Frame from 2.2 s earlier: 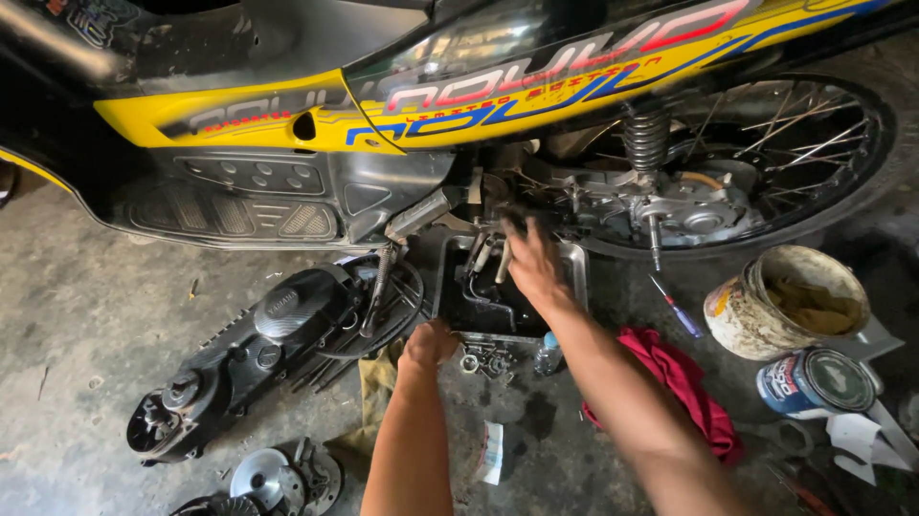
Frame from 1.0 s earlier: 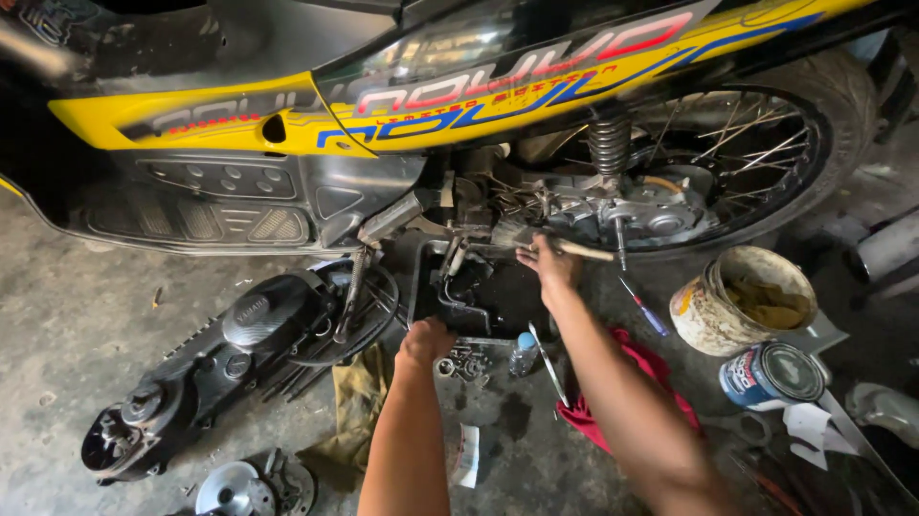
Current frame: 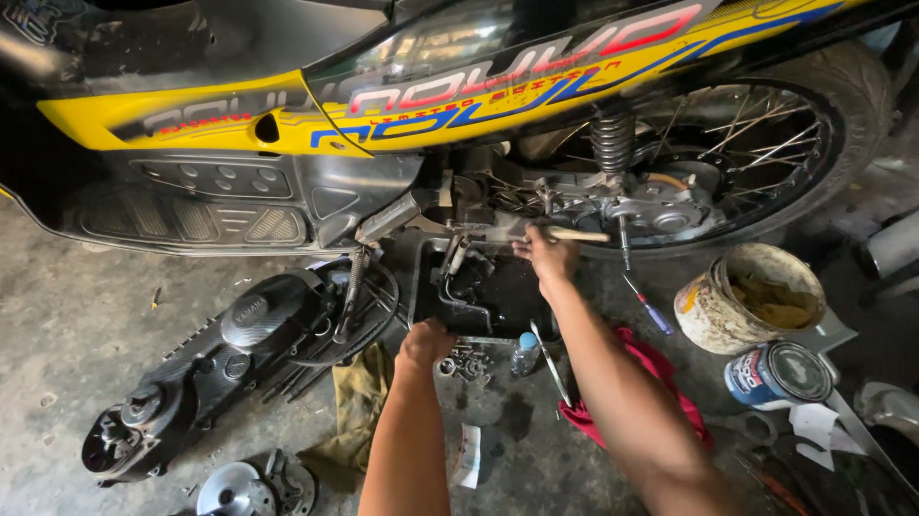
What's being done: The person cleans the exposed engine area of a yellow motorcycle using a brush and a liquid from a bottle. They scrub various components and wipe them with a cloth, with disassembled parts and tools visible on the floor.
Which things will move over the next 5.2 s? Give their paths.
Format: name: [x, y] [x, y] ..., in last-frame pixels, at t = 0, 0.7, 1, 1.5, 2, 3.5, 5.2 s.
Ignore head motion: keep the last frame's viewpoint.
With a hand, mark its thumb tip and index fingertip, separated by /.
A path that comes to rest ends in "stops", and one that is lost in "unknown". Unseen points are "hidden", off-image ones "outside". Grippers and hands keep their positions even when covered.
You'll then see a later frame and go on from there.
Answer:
wooden-handled paintbrush: [543, 232] [527, 231] [526, 238] [527, 235] [530, 233] [523, 246] [479, 273]
left hand: [449, 335]/[441, 339] [443, 338]/[435, 339] [441, 337]/[438, 338] [430, 336]/[431, 343] [449, 332]/[435, 341] [442, 325]/[436, 331] [435, 331]/[431, 338]
right hand: [529, 226]/[533, 234] [519, 231]/[526, 210] [508, 233]/[515, 216] [513, 228]/[518, 214] [514, 226]/[518, 214] [512, 243]/[520, 222] [479, 265]/[469, 253]

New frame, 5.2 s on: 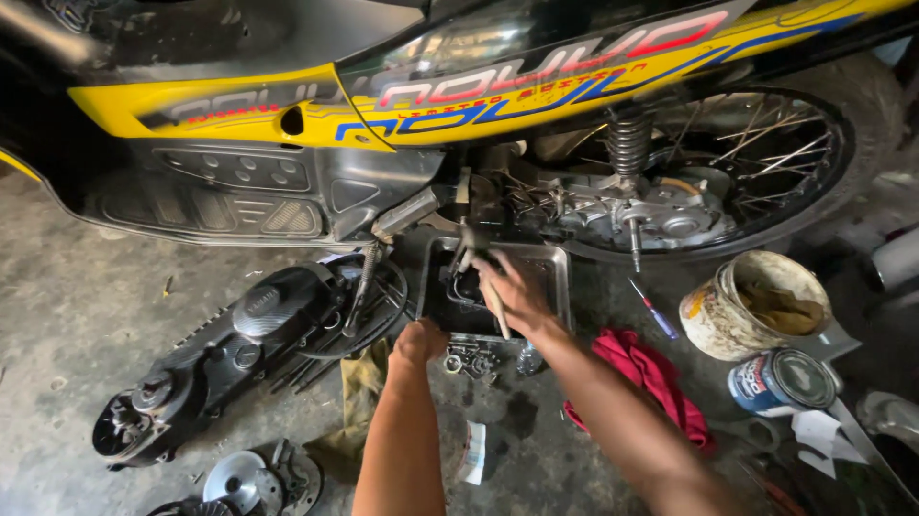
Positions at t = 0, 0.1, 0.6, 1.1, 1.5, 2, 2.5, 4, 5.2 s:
wooden-handled paintbrush: [485, 280] [483, 274] [486, 273] [497, 253] [508, 252] [508, 247] [506, 249] [529, 240] [483, 260]
right hand: [485, 271]/[476, 259] [478, 279]/[470, 261] [481, 272]/[470, 254] [496, 258]/[487, 238] [506, 256]/[498, 240] [506, 254]/[499, 238] [503, 254]/[497, 239] [512, 228]/[522, 224] [460, 249]/[476, 231]

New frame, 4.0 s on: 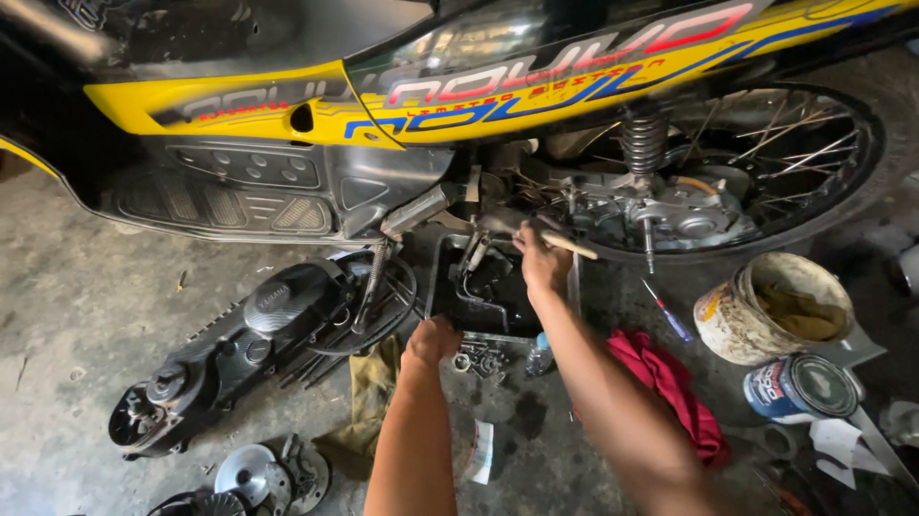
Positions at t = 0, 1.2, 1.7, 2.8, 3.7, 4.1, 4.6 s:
wooden-handled paintbrush: [540, 235] [493, 254] [486, 254] [516, 254] [521, 245] [531, 243] [512, 243]
right hand: [523, 223]/[533, 219] [470, 243]/[487, 225] [472, 239]/[479, 232] [498, 238]/[514, 234] [503, 231]/[508, 233] [507, 226]/[513, 230] [490, 235]/[496, 241]

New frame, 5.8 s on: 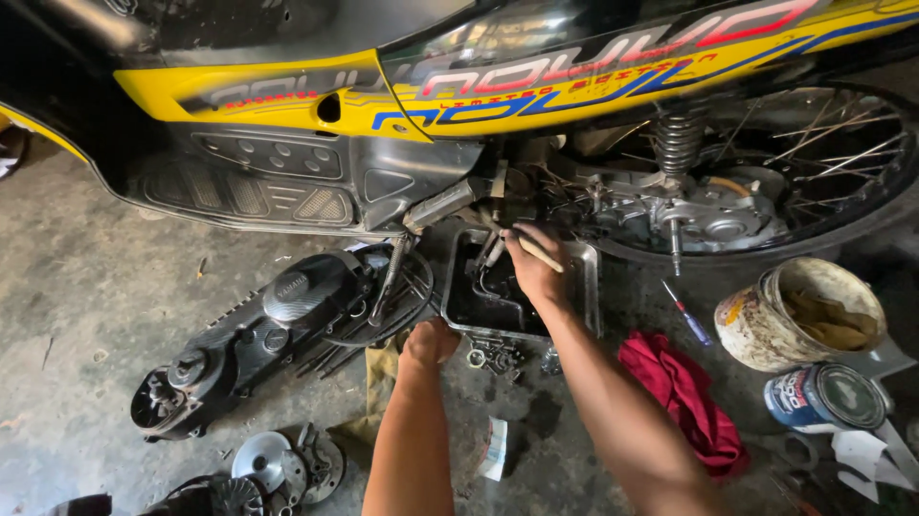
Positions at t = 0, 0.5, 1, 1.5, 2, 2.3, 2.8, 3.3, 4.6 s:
wooden-handled paintbrush: [524, 244] [563, 224] [546, 239] [537, 237] [525, 239] [519, 241] [517, 239] [508, 239] [521, 239]
right hand: [509, 235]/[515, 229] [540, 221]/[552, 222] [529, 231]/[533, 227] [521, 232]/[523, 226] [505, 231]/[509, 222] [504, 224]/[508, 220] [501, 225]/[500, 236] [497, 228]/[501, 226] [512, 230]/[517, 223]

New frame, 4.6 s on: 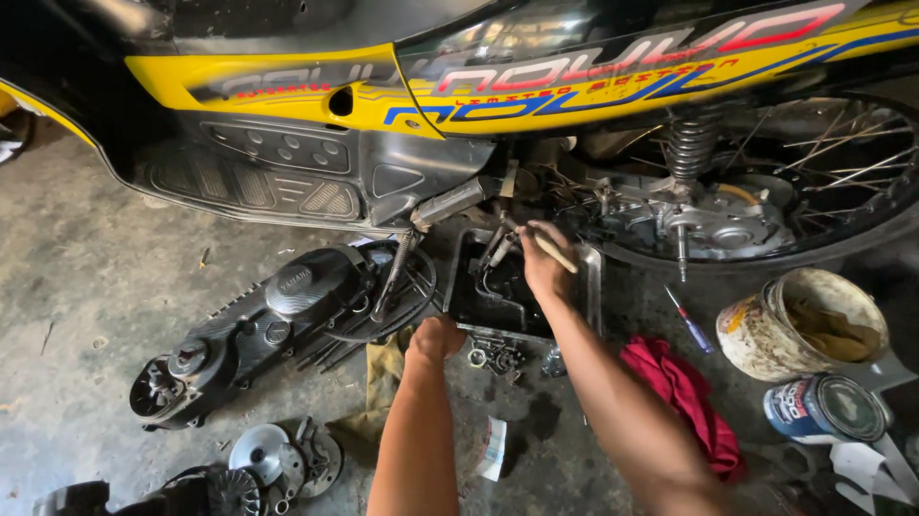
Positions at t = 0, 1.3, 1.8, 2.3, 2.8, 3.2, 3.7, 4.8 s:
wooden-handled paintbrush: [537, 238] [619, 318] [617, 327] [637, 347] stops
white toothbrush: hidden [573, 372] [573, 372] [569, 373] [593, 339] [572, 259] [570, 261] [556, 260]
left hand: [452, 335]/[447, 335] [498, 333]/[484, 334] [507, 340]/[492, 342] [504, 337]/[500, 340] [497, 328]/[494, 330] [496, 330]/[491, 328] [478, 320]/[477, 325] [477, 329]/[472, 341]
right hand: [516, 231]/[522, 225] [580, 291]/[578, 285] [594, 322]/[601, 326] [576, 381]/[582, 378] [587, 367]/[595, 359] [585, 285]/[582, 271] [565, 287]/[566, 274] [552, 282]/[544, 280]

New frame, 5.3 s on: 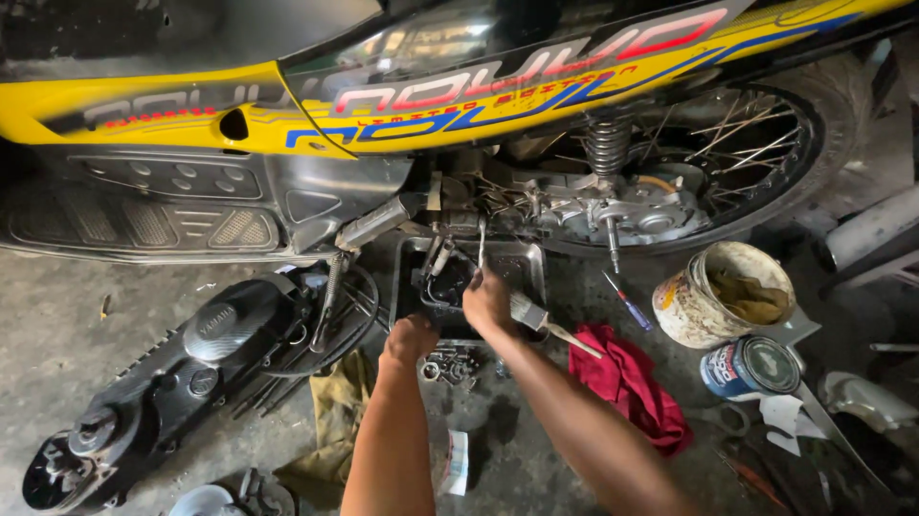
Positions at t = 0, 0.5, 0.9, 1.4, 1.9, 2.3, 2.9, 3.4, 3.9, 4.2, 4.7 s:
white toothbrush: [481, 251] [486, 243] [487, 241] [484, 250] [519, 249] [496, 251] [491, 253] [508, 244] [505, 244] [515, 247] [466, 238]
small plastic bottle with blue cap: [503, 367] [503, 367] [503, 367] [503, 367] [503, 367] [503, 367] [503, 367] [508, 357] [514, 343] [501, 322] [468, 321]
left hand: [429, 324]/[426, 335] [426, 329]/[425, 339] [434, 323]/[431, 332] [422, 326]/[421, 330] [422, 330]/[420, 339] [435, 322]/[430, 330] [457, 334]/[447, 321] [494, 349]/[479, 319] [488, 323]/[483, 318] [467, 289]/[456, 274] [445, 287]/[433, 273]
right hand: [481, 274]/[478, 265] [481, 265]/[482, 248] [483, 265]/[485, 249] [480, 276]/[477, 262] [517, 270]/[512, 261] [497, 274]/[492, 261] [491, 269]/[484, 260] [510, 261]/[507, 246] [509, 263]/[505, 249] [506, 266]/[511, 255] [473, 262]/[479, 253]

